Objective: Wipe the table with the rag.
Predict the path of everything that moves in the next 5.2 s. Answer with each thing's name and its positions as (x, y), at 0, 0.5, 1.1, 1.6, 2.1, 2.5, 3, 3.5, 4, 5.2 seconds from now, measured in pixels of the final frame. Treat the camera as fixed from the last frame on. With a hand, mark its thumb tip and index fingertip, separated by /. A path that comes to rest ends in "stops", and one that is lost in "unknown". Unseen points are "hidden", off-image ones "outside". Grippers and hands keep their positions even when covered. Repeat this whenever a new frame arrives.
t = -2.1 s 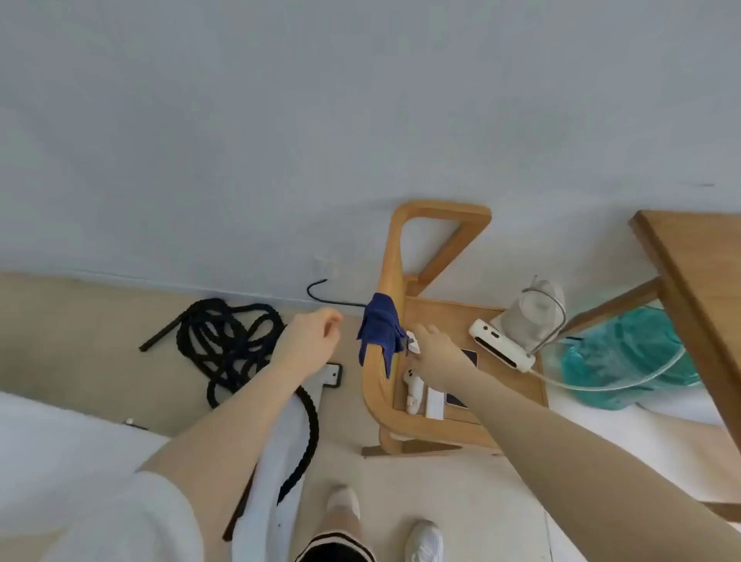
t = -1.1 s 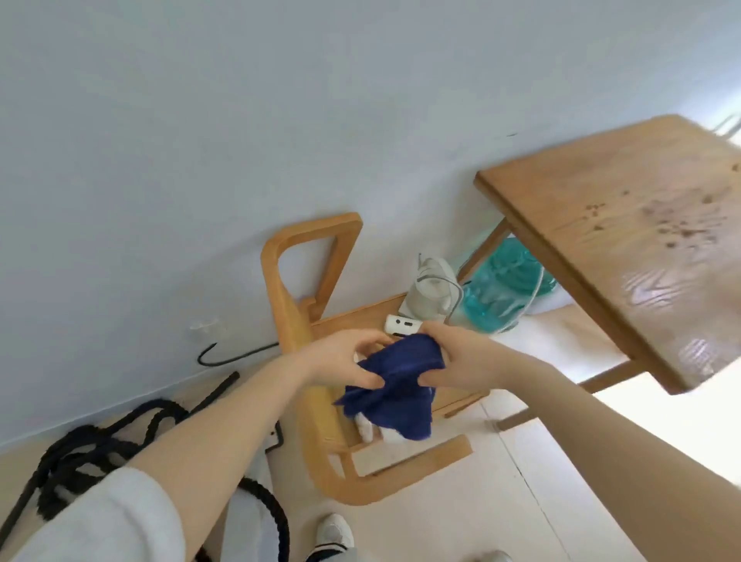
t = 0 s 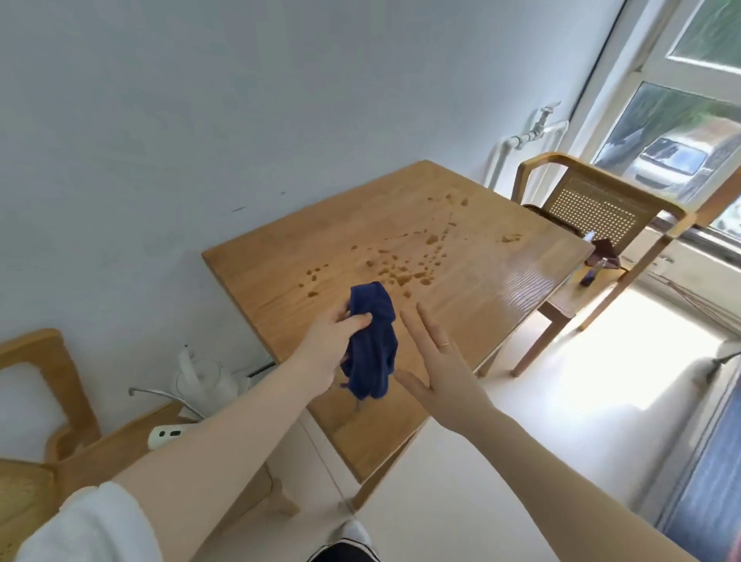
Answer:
dark blue rag: (370, 341) (335, 267) (271, 271) (238, 268) (248, 257) (272, 265) (298, 267) (302, 264) (289, 238) (308, 232)
left hand: (369, 312)/(371, 296) (295, 274)/(276, 250) (282, 303)/(232, 290) (293, 310)/(238, 289) (293, 310)/(238, 287) (292, 309)/(238, 285) (293, 307)/(252, 276) (295, 309)/(250, 276) (294, 314)/(257, 273) (289, 318)/(255, 273)
right hand: (388, 368)/(402, 305) (341, 270)/(322, 241) (252, 264)/(231, 249) (212, 264)/(194, 257) (228, 251)/(213, 243) (257, 264)/(238, 264) (290, 275)/(270, 275) (287, 266)/(271, 262) (271, 234)/(261, 226) (291, 228)/(277, 224)

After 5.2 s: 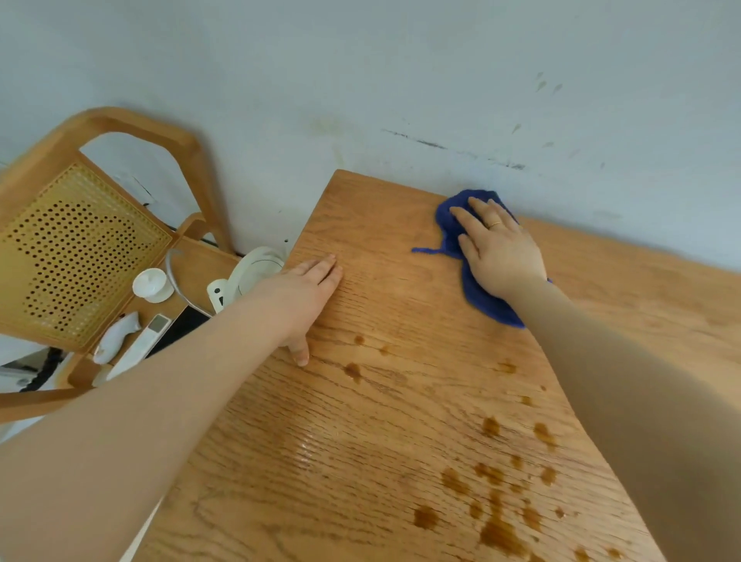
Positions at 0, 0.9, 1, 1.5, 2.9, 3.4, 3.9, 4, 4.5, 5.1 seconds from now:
dark blue rag: (482, 258) (433, 324) (381, 317) (496, 321) (556, 302) (550, 359) (529, 335) (531, 320) (571, 346) (595, 367)
left hand: (301, 359)/(341, 255) (312, 355)/(306, 238) (310, 357)/(302, 236) (313, 354)/(318, 245) (469, 401)/(463, 283) (472, 397)/(475, 285) (476, 401)/(476, 286) (476, 398)/(480, 282) (473, 403)/(478, 281) (465, 401)/(475, 277)
right hand: (464, 232)/(457, 206) (417, 325)/(387, 306) (368, 322)/(339, 306) (473, 299)/(463, 279) (535, 289)/(512, 268) (524, 355)/(494, 331) (501, 325)/(487, 295) (511, 308)/(494, 285) (547, 334)/(525, 306) (575, 363)/(543, 334)

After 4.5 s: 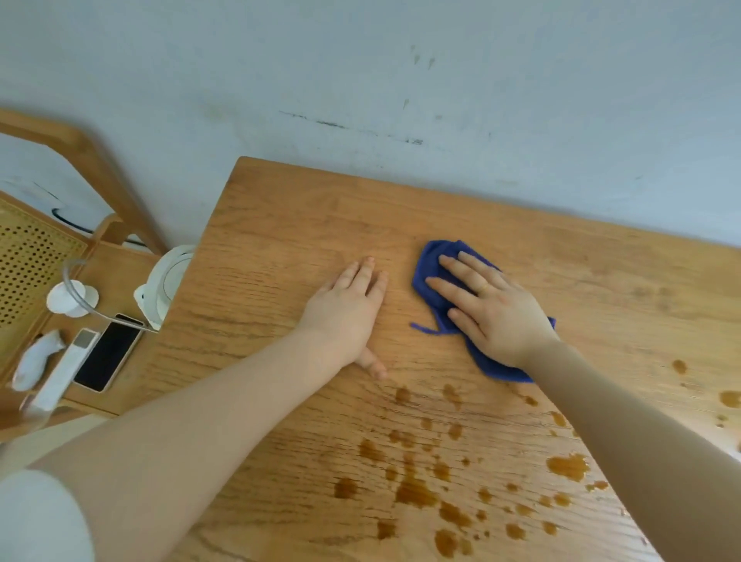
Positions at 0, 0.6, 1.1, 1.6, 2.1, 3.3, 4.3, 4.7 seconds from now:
dark blue rag: (474, 312) (497, 328) (526, 319) (544, 294) (557, 268) (566, 275) (595, 331) (610, 342)
left hand: (387, 378)/(386, 261) (380, 377)/(383, 257) (406, 364)/(396, 275) (508, 395)/(473, 282) (505, 393)/(471, 277) (512, 394)/(490, 284) (505, 394)/(487, 283) (506, 392)/(478, 289)
right hand: (450, 304)/(433, 279) (478, 327)/(451, 303) (503, 320)/(471, 293) (525, 276)/(501, 256) (539, 247)/(520, 226) (551, 246)/(544, 224) (578, 320)/(549, 290) (592, 332)/(560, 301)

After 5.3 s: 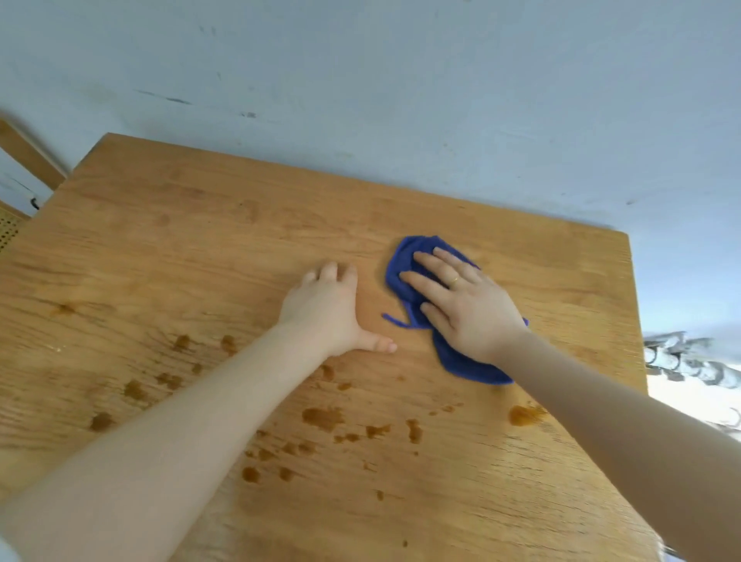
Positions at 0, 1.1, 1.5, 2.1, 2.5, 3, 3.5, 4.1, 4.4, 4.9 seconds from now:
dark blue rag: (448, 309) (484, 313) (483, 271) (488, 261) (511, 315) (553, 333) (600, 322) (598, 340) (602, 318) (588, 355)
left hand: (398, 347)/(352, 257) (398, 350)/(368, 259) (399, 351)/(370, 256) (400, 350)/(370, 252) (403, 350)/(372, 252) (484, 330)/(466, 264) (517, 423)/(488, 296) (513, 420)/(485, 296) (513, 422)/(488, 297) (513, 416)/(496, 309)
right hand: (426, 299)/(411, 273) (460, 291)/(455, 262) (469, 249)/(466, 223) (472, 239)/(470, 216) (491, 300)/(478, 276) (534, 320)/(513, 293) (584, 306)/(566, 280) (584, 324)/(566, 299) (584, 301)/(566, 278) (565, 334)/(547, 304)

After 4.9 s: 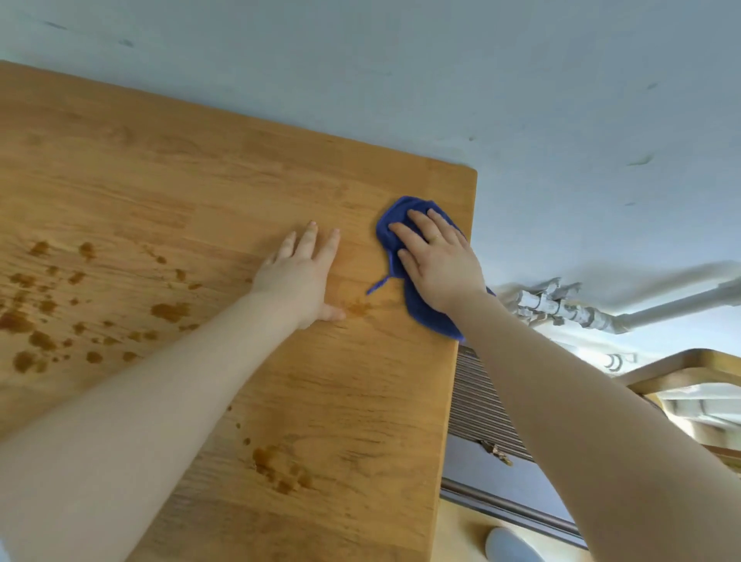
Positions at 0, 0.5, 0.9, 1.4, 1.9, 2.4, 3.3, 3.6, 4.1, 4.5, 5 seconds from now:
dark blue rag: (425, 268) (409, 293) (393, 358) (373, 370) (357, 372) (341, 371) (361, 295) (386, 352) (365, 343) (323, 311) (278, 302)
left hand: (347, 312)/(338, 220) (316, 379)/(283, 264) (316, 379)/(282, 263) (316, 376)/(281, 264) (317, 375)/(284, 265) (258, 374)/(267, 262) (234, 373)/(253, 263) (291, 364)/(276, 265) (297, 374)/(259, 265) (228, 370)/(215, 262) (150, 391)/(138, 276)
right hand: (401, 246)/(397, 226) (386, 285)/(377, 259) (363, 353)/(350, 325) (344, 362)/(330, 336) (329, 362)/(324, 332) (311, 356)/(312, 321) (334, 273)/(333, 248) (363, 335)/(358, 312) (329, 332)/(328, 306) (292, 292)/(284, 258) (246, 286)/(239, 255)

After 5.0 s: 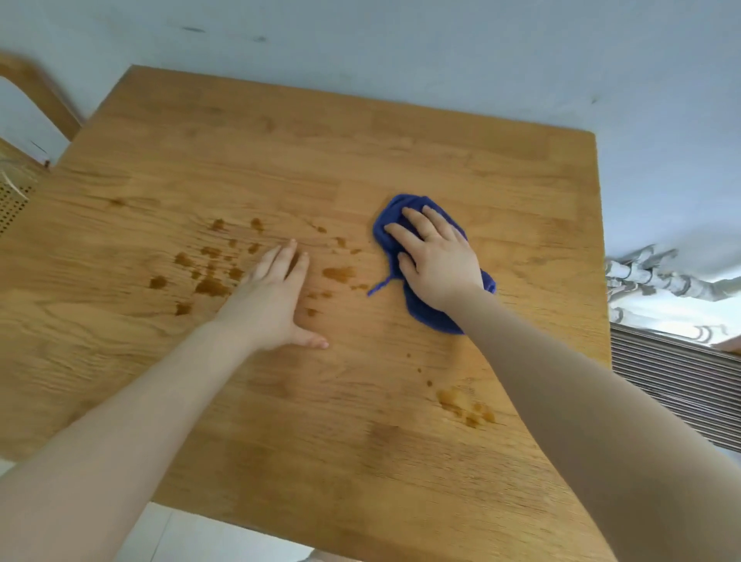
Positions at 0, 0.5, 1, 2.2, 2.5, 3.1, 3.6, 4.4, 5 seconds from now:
dark blue rag: (427, 264) (407, 259) (392, 248) (391, 278) (374, 263) (341, 235) (309, 246) (259, 248) (242, 271)
left hand: (331, 344)/(307, 245) (325, 337)/(301, 235) (324, 337)/(300, 235) (324, 338)/(299, 238) (323, 329)/(302, 236) (174, 311)/(190, 208) (159, 322)/(180, 210) stops
right hand: (400, 250)/(387, 224) (379, 244)/(373, 219) (365, 235)/(361, 210) (361, 268)/(347, 245) (346, 249)/(334, 232) (315, 213)/(312, 198) (283, 228)/(284, 210) (228, 237)/(231, 220) (209, 267)/(208, 256)

